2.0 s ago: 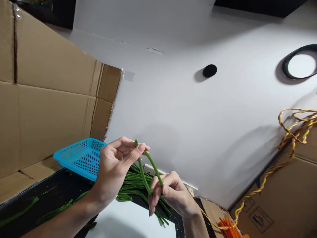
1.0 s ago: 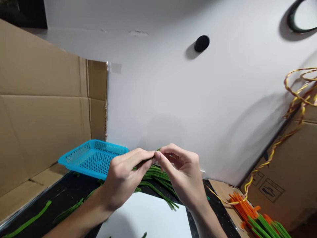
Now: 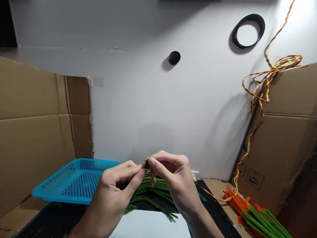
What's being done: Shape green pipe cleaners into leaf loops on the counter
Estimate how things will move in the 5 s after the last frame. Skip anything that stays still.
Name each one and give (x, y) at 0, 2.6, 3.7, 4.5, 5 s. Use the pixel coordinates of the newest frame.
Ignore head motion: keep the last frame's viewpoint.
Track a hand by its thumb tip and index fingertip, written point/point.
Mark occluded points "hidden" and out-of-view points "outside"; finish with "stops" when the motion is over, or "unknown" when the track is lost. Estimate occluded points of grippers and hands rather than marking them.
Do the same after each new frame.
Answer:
green pipe cleaner: (145, 168) (161, 178) (154, 172) (162, 165) (170, 185)
left hand: (146, 172)/(146, 187) (150, 182)/(150, 206) (149, 169)/(135, 203) (146, 165)/(155, 165) (160, 180)/(178, 228)
right hand: (146, 162)/(143, 166) (193, 141)/(189, 145) (183, 142)/(181, 145) (193, 145)/(191, 151) (190, 150)/(190, 156)

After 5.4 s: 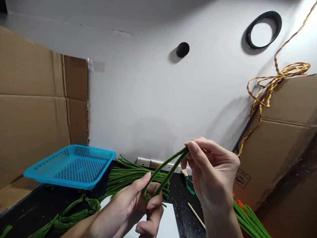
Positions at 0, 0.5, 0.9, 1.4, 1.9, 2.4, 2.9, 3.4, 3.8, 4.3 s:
green pipe cleaner: (164, 173) (171, 174) (172, 172) (173, 171) (172, 167) (172, 167) (178, 166) (171, 168) (169, 164) (174, 164)
left hand: (155, 170)/(152, 209) (157, 179)/(156, 221) (158, 183)/(157, 216) (155, 183)/(153, 214) (155, 182)/(151, 217) (153, 176)/(148, 215) (157, 186)/(144, 207) (153, 168)/(148, 207) (151, 166)/(150, 200) (157, 173)/(148, 204)
right hand: (188, 143)/(188, 148) (191, 141)/(191, 144) (194, 139)/(191, 141) (193, 138)/(191, 141) (192, 138)/(189, 141) (198, 138)/(195, 140) (206, 139)/(201, 141) (202, 138)/(197, 141) (199, 138)/(194, 141) (199, 138)/(195, 140)

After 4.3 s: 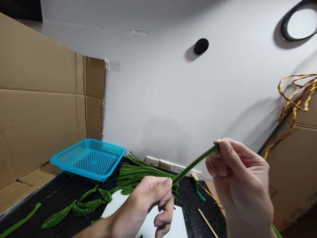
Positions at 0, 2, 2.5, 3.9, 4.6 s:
green pipe cleaner: (191, 166) (194, 171) (192, 160) (170, 155) (159, 150)
left hand: (172, 173)/(162, 203) (158, 172)/(156, 190) (170, 182)/(160, 182) (159, 163)/(160, 169) (155, 152)/(158, 152)
right hand: (221, 141)/(216, 142) (226, 141)/(212, 144) (214, 136)/(208, 144) (188, 139)/(189, 145) (180, 143)/(179, 155)

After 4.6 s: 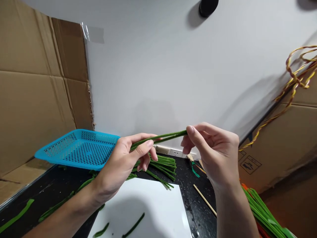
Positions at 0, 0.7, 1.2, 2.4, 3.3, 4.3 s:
green pipe cleaner: (160, 138) (171, 140) (149, 142) (171, 150) (172, 144) (176, 146)
left hand: (156, 141)/(159, 139) (159, 143)/(158, 144) (147, 135)/(143, 134) (166, 160)/(168, 163) (160, 153)/(161, 163) (162, 155)/(160, 169)
right hand: (186, 128)/(184, 141) (184, 131)/(183, 135) (166, 154)/(164, 161) (177, 135)/(175, 135) (180, 130)/(181, 138) (188, 129)/(196, 157)

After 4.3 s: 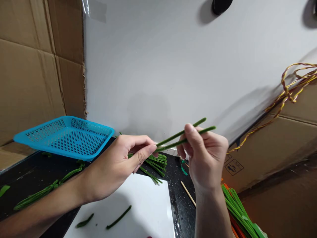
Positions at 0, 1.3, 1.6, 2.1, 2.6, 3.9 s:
green pipe cleaner: (172, 141) (166, 143) (168, 143) (167, 144) (167, 145) (158, 140)
left hand: (157, 148)/(154, 162) (159, 146)/(153, 145) (160, 145)/(154, 143) (160, 150)/(157, 152) (160, 149)/(157, 159) (155, 143)/(160, 152)
right hand: (187, 125)/(191, 153) (152, 133)/(160, 157) (153, 133)/(162, 156) (150, 140)/(163, 157) (153, 142)/(162, 159) (151, 142)/(157, 146)

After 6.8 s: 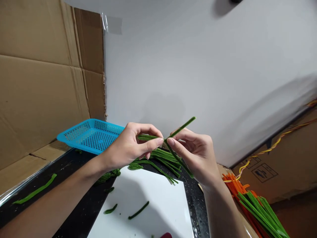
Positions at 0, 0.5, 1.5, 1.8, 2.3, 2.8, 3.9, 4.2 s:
green pipe cleaner: (165, 140) (166, 151) (161, 139) (162, 140) (163, 145) (196, 137) (217, 150) (216, 132)
left hand: (165, 140)/(162, 143) (167, 151)/(159, 156) (159, 140)/(160, 145) (159, 140)/(161, 144) (161, 146)/(162, 150) (196, 120)/(185, 125) (196, 134)/(191, 140) (189, 114)/(179, 118)
right hand: (166, 140)/(168, 149) (169, 153)/(175, 130) (161, 140)/(162, 146) (161, 142)/(165, 148) (159, 143)/(159, 146) (198, 138)/(193, 138) (212, 146)/(205, 160) (212, 136)/(200, 141)

